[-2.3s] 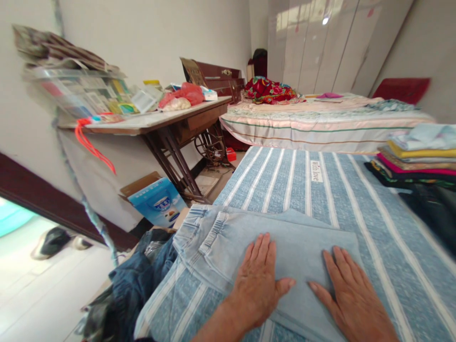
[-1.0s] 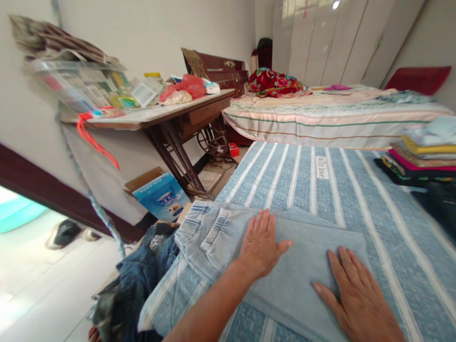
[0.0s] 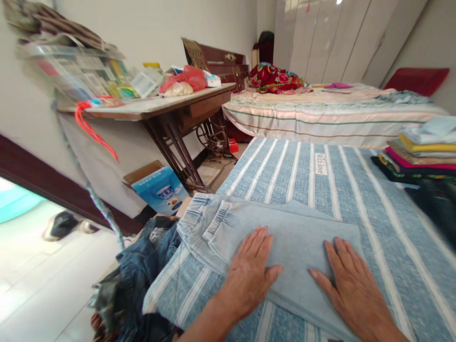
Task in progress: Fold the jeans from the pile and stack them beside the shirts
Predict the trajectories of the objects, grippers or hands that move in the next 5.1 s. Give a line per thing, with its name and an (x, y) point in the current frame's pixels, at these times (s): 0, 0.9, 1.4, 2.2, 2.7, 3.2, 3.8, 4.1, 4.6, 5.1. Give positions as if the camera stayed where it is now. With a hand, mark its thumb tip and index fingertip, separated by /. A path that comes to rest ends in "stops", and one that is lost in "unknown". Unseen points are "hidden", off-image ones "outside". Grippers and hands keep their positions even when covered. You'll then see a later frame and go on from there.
light blue jeans: (281, 253) (281, 253) (281, 253) (273, 257) (269, 259) (288, 246) (304, 245) (309, 251) (311, 252) (308, 249)
left hand: (274, 266)/(272, 237) (181, 257)/(182, 252) (204, 234)/(201, 232) unknown
right hand: (314, 274)/(327, 246) (268, 260)/(268, 234) (251, 260)/(258, 214) (249, 261)/(255, 218) (247, 263)/(255, 218) (292, 210)/(275, 208) (362, 212)/(323, 216) (374, 223)/(337, 222) (376, 231)/(344, 224) (370, 227)/(346, 221)

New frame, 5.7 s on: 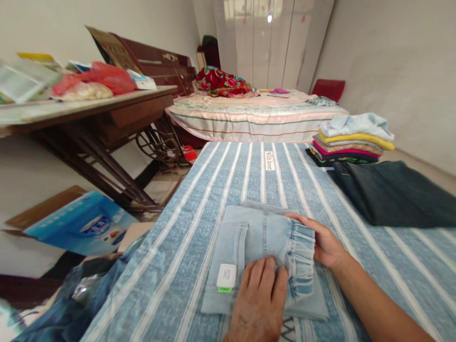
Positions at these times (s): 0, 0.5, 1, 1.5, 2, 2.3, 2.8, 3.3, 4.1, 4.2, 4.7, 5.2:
left hand: (279, 292)/(284, 271) (286, 305)/(287, 273) (251, 244)/(249, 223) (259, 249)/(253, 226) (258, 247)/(253, 227) (268, 265)/(255, 237) (279, 288)/(256, 245) (259, 236)/(245, 216) (275, 267)/(256, 232) (276, 273)/(257, 233) (292, 306)/(266, 246) (279, 292)/(261, 238)
right hand: (298, 218)/(287, 217) (298, 215)/(296, 209) (256, 256)/(261, 226) (259, 258)/(263, 230) (261, 256)/(265, 230) (262, 256)/(264, 230) (260, 256)/(264, 230) (260, 256)/(263, 229) (265, 248)/(262, 229) (265, 247)/(262, 229) (267, 246)/(262, 230) (274, 248)/(274, 228)

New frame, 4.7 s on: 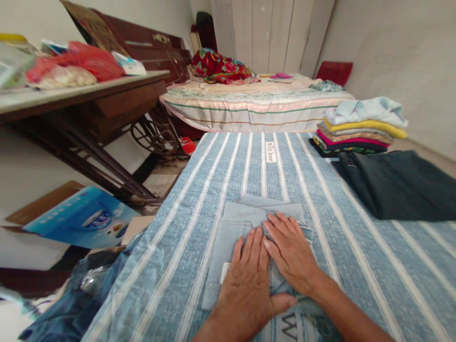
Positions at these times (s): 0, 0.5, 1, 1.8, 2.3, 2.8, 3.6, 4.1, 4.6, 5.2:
light blue jeans: (260, 251) (260, 251) (260, 251) (260, 251) (260, 251) (260, 251) (263, 259) (261, 236) (324, 201) (406, 172)
left hand: (294, 303)/(267, 242) (281, 290)/(262, 235) (278, 280)/(266, 235) (325, 267)/(299, 224) (316, 262)/(298, 227) (308, 264)/(293, 227) (229, 230)/(226, 237) unknown
right hand: (268, 243)/(262, 225) (275, 245)/(275, 223) (276, 249)/(279, 222) (322, 239)/(316, 229) (316, 236)/(310, 229) unknown

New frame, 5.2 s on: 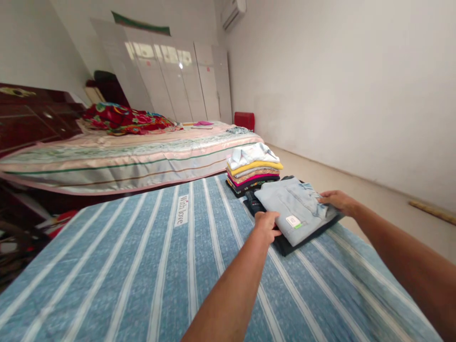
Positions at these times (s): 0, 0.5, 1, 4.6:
light blue jeans: (296, 207) (294, 206) (289, 214) (289, 214)
left hand: (281, 212)/(276, 209) (284, 214)/(279, 214) (288, 222)/(286, 223) unknown

